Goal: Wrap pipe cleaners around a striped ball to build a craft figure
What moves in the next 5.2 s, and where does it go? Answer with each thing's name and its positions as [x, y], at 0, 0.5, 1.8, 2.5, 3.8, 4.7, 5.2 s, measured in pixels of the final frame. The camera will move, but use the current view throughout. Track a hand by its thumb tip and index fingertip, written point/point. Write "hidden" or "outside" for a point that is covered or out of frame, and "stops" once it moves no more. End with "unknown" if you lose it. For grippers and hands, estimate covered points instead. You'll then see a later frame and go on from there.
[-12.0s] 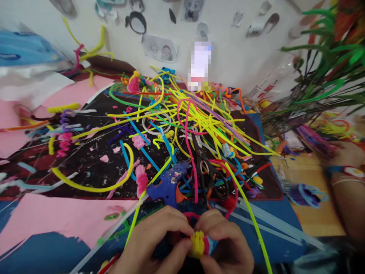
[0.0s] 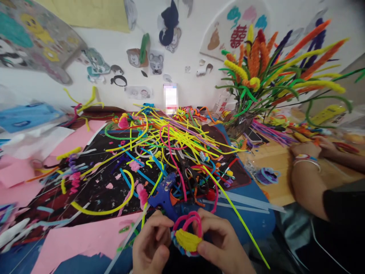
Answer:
blue, yellow and pink pipe cleaner ball: [188, 235] [186, 256] [192, 227] [192, 252] [183, 236] [181, 236] [184, 243]
left hand: [165, 244]/[172, 226] [180, 247]/[178, 264] [173, 231]/[171, 215] [183, 245]/[186, 240] [192, 259]/[180, 232] [188, 241]/[186, 246] [183, 243]/[186, 244]
right hand: [196, 249]/[194, 247] [194, 266]/[188, 263] [197, 244]/[188, 229] [203, 245]/[198, 241] [194, 244]/[194, 253] [190, 248]/[192, 257] [196, 262]/[191, 262]

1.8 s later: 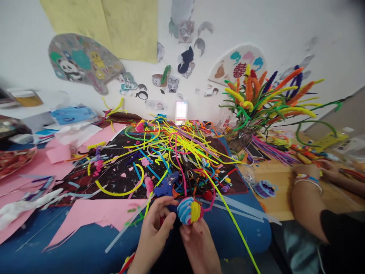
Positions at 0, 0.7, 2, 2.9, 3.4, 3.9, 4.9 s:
blue, yellow and pink pipe cleaner ball: [189, 211] [187, 229] [181, 217] [180, 217] [181, 221] [179, 217] [192, 216]
left hand: [174, 210]/[173, 201] [181, 219]/[183, 222] [187, 233]/[179, 215] [185, 220]/[182, 228] [181, 219]/[182, 226] [186, 227]/[186, 229] [181, 228]/[186, 234]
right hand: [192, 222]/[186, 214] [196, 222]/[193, 223] [189, 225]/[189, 232] [186, 223]/[187, 237] [189, 231]/[185, 239] [191, 225]/[188, 227] [190, 232]/[193, 238]

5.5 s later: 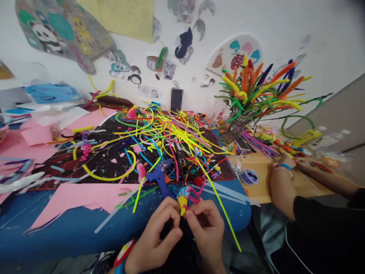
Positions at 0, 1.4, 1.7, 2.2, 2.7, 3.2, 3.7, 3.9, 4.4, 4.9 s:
blue, yellow and pink pipe cleaner ball: [186, 199] [188, 195] [188, 195] [185, 196] [172, 206] [178, 199] [168, 195] [164, 194] [172, 199] [174, 200]
left hand: [180, 226]/[177, 231] [180, 220]/[185, 223] [182, 220]/[184, 224] [183, 221]/[183, 229] [167, 224]/[176, 233] [175, 210]/[178, 213] [173, 203]/[166, 209] [168, 201]/[163, 208] [177, 208]/[178, 210] [177, 211]/[179, 210]
right hand: [188, 210]/[192, 216] [193, 205]/[196, 210] [193, 207]/[195, 214] [189, 206]/[189, 213] [183, 205]/[182, 214] [185, 204]/[184, 207] [177, 211]/[173, 211] [178, 210]/[174, 213] [185, 206]/[182, 207] [183, 211]/[182, 212]

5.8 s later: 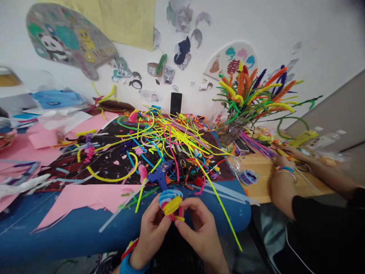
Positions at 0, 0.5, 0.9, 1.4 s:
left hand: [173, 210]/[175, 198] [170, 217]/[175, 216] [166, 207]/[160, 231] [168, 217]/[170, 236]
right hand: [177, 220]/[179, 208] [177, 222]/[179, 217] [186, 208]/[181, 209] [179, 213]/[168, 206]

